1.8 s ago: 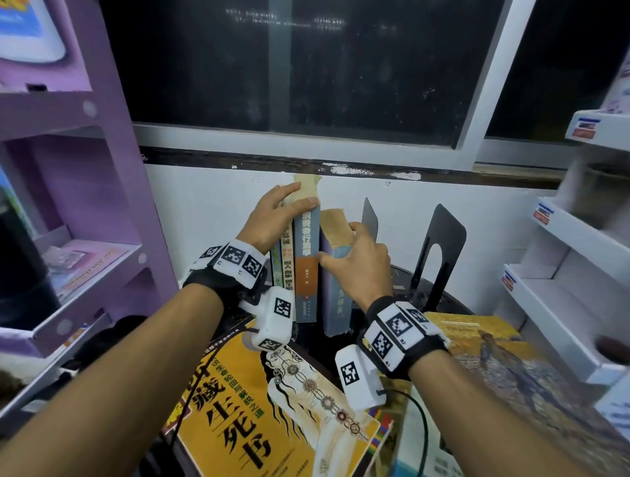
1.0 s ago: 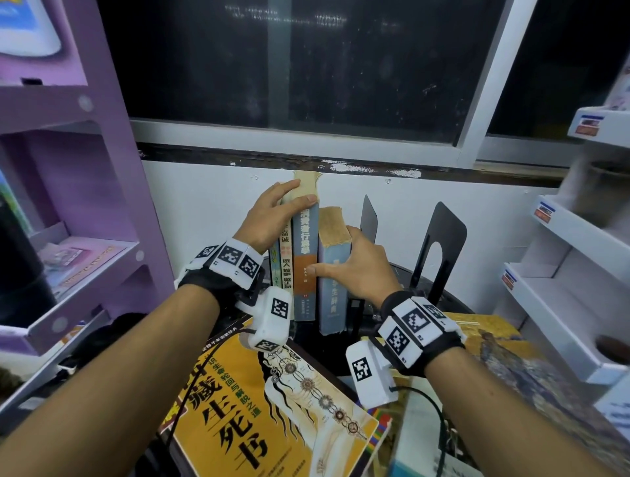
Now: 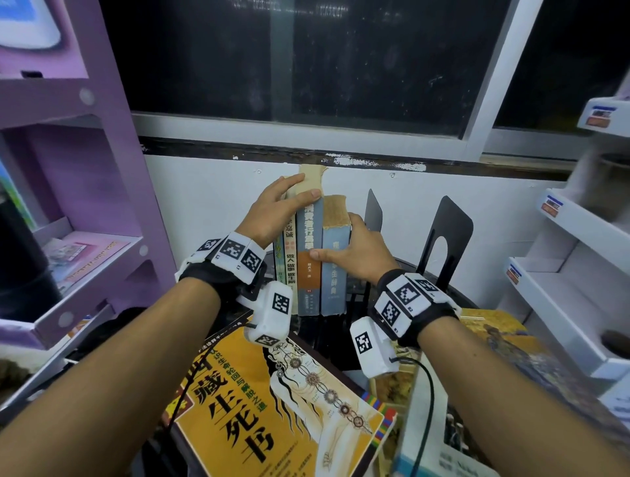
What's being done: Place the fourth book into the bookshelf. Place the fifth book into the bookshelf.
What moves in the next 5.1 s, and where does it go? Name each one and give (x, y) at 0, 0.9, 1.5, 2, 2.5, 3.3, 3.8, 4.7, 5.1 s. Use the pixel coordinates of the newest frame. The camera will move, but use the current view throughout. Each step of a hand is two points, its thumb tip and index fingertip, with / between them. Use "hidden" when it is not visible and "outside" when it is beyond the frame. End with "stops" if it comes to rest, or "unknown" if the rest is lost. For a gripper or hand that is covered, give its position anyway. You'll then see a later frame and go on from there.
short light-blue dictionary: (335, 261) (342, 261) (348, 262) stops
thick book with yellow and grey painting cover: (527, 364) (527, 364) (523, 407) (521, 406) (502, 364) (498, 346) (533, 383) (598, 382) (594, 379)
left hand: (324, 188)/(311, 173) (392, 222)/(399, 214) (481, 331)/(436, 317) (472, 327)/(426, 309) (470, 286)/(430, 257) (472, 271)/(460, 230) (496, 258)/(508, 251) (570, 262)/(536, 241) (547, 253)/(528, 241)
right hand: (309, 250)/(335, 219) (441, 284)/(453, 268) (511, 344)/(537, 348) (526, 371)/(535, 353) (511, 333)/(535, 284) (490, 319)/(564, 239) (547, 324)/(534, 242) (612, 336)/(607, 256) (610, 315)/(626, 261)

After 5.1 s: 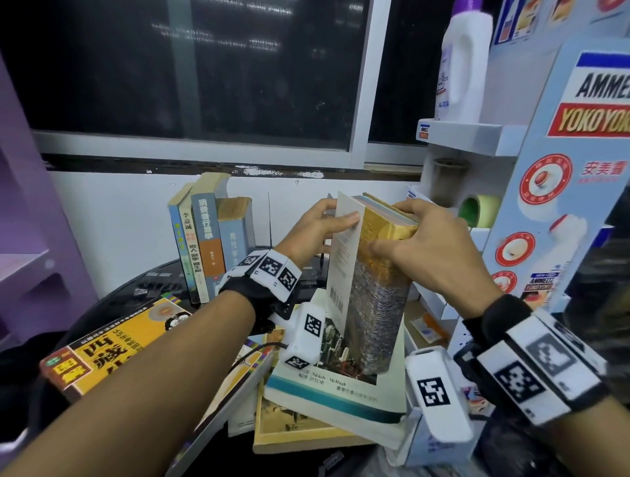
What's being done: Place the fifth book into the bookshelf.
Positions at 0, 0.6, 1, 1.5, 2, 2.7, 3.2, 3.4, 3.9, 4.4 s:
thick book with yellow and grey painting cover: (368, 283) (269, 224) (231, 189) (240, 182) (235, 185) (219, 189) (215, 194) (214, 198) (205, 195) (205, 200)
left hand: (354, 214)/(351, 210) (240, 185)/(231, 168) (241, 197)/(215, 181) (239, 208)/(212, 180) (238, 208)/(210, 180) (236, 211)/(212, 181) (238, 210)/(214, 181) (240, 211)/(215, 181) (226, 225)/(213, 181) (228, 224)/(217, 182)
right hand: (364, 238)/(379, 208) (313, 193)/(324, 174) (282, 170)/(294, 151) (284, 161)/(295, 146) (277, 161)/(289, 145) (261, 178)/(275, 167) (252, 197)/(271, 189) (248, 207)/(271, 197) (242, 242)/(261, 197) (241, 239)/(261, 195)

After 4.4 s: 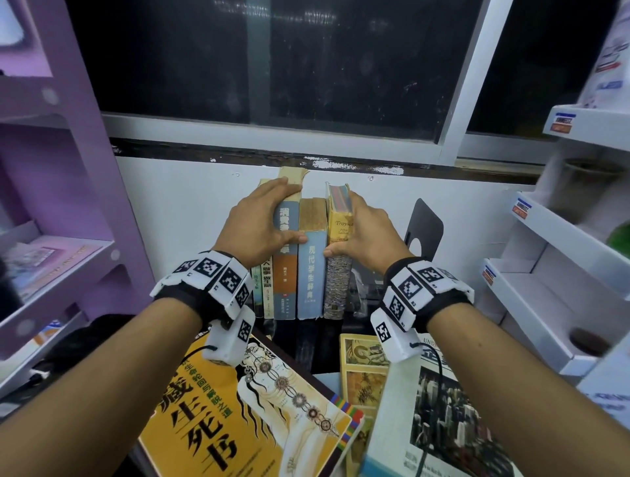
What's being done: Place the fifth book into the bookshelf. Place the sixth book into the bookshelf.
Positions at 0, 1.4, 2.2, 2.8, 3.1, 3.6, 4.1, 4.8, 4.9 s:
thick book with yellow and grey painting cover: (338, 254) (350, 266) stops
orange Tibetan book with black spine: (244, 413) (244, 413) (241, 412) (254, 361) (254, 319) (256, 334) (249, 338) (254, 393) (256, 389)
left hand: (306, 237)/(296, 184) (222, 313)/(203, 290) (193, 377)/(164, 374) (215, 302)/(181, 282) (222, 264)/(185, 208) (230, 273)/(216, 224) (221, 268)/(208, 244) (191, 266)/(243, 252) (216, 284)/(251, 249)
right hand: (319, 255)/(344, 201) (276, 331)/(310, 292) (266, 407)/(295, 385) (286, 366)/(304, 344) (266, 346)/(315, 274) (284, 278)/(313, 251) (278, 264)/(310, 229) (209, 380)/(277, 233) (211, 386)/(277, 231)

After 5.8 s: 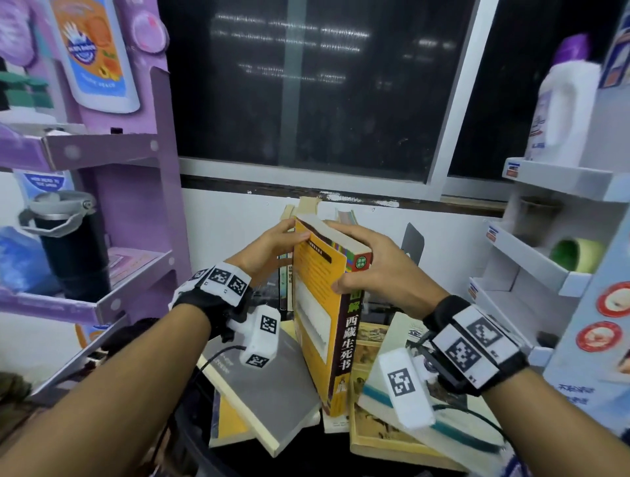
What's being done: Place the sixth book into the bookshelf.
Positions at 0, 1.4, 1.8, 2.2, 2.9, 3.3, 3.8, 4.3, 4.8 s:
orange Tibetan book with black spine: (328, 310) (381, 274) (400, 262) (390, 244) (376, 245) (371, 252) (367, 253) (364, 254) (360, 251)
left hand: (312, 234)/(319, 223) (322, 200)/(319, 190) (353, 211)/(345, 195) (368, 223)/(364, 208) (358, 227)/(356, 216) stops
right hand: (331, 285)/(327, 229) (388, 213)/(398, 209) (409, 208)/(418, 206) (399, 202)/(407, 200) (377, 208)/(385, 204) (369, 218)/(376, 216) (357, 236)/(370, 214) (353, 273)/(362, 227) (349, 271)/(360, 224)

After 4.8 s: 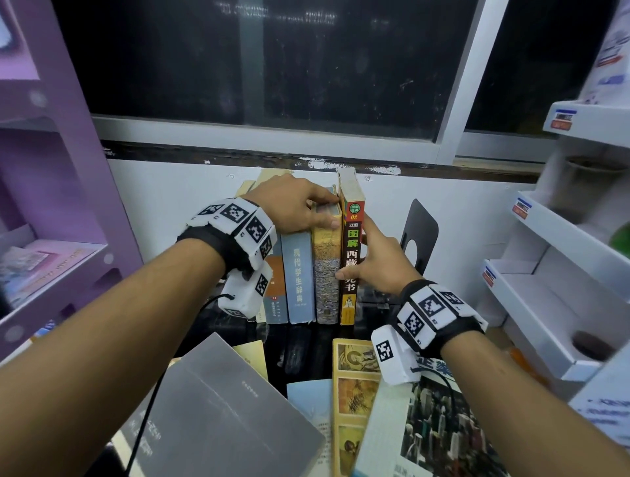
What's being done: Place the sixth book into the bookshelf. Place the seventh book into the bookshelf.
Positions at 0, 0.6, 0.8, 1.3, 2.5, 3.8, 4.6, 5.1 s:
orange Tibetan book with black spine: (349, 248) (353, 251) (355, 252) (371, 214) stops
pale green business book with city photo: (438, 428) (438, 428) (438, 428) (438, 428) (438, 424) (419, 350) (398, 342) (395, 351)
left hand: (341, 219)/(338, 193) (341, 220)/(337, 199) (340, 219)/(336, 202) (358, 256)/(365, 241) (426, 418)/(410, 381) (398, 277)/(388, 255) (389, 272)/(386, 255) (367, 262)/(401, 268)
right hand: (335, 275)/(349, 207) (337, 269)/(352, 216) (344, 266)/(358, 218) (387, 302)/(405, 259) (492, 441)/(489, 411) (466, 340)/(510, 246) (435, 306)/(494, 231) (397, 340)/(439, 253)

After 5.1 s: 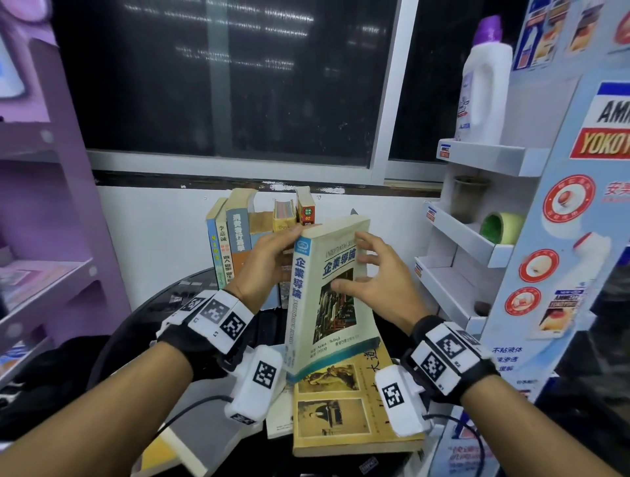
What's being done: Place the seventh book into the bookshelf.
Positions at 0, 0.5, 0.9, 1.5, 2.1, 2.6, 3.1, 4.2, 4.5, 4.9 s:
pale green business book with city photo: (330, 298) (339, 305) (351, 305) (371, 303) (372, 293) (346, 249) (328, 246) (319, 248) stops
left hand: (301, 227)/(323, 233) (319, 233)/(331, 227) (330, 231)/(325, 217) (362, 238)/(343, 216) (334, 207)/(330, 191) (313, 202)/(305, 190) (312, 203)/(308, 195) (306, 207)/(304, 198) stops
right hand: (327, 283)/(354, 232) (313, 289)/(328, 240) (349, 292)/(359, 249) (379, 268)/(389, 238) (378, 246)/(385, 228) (351, 212)/(358, 196) (324, 221)/(330, 211) (310, 253)/(322, 202) stops

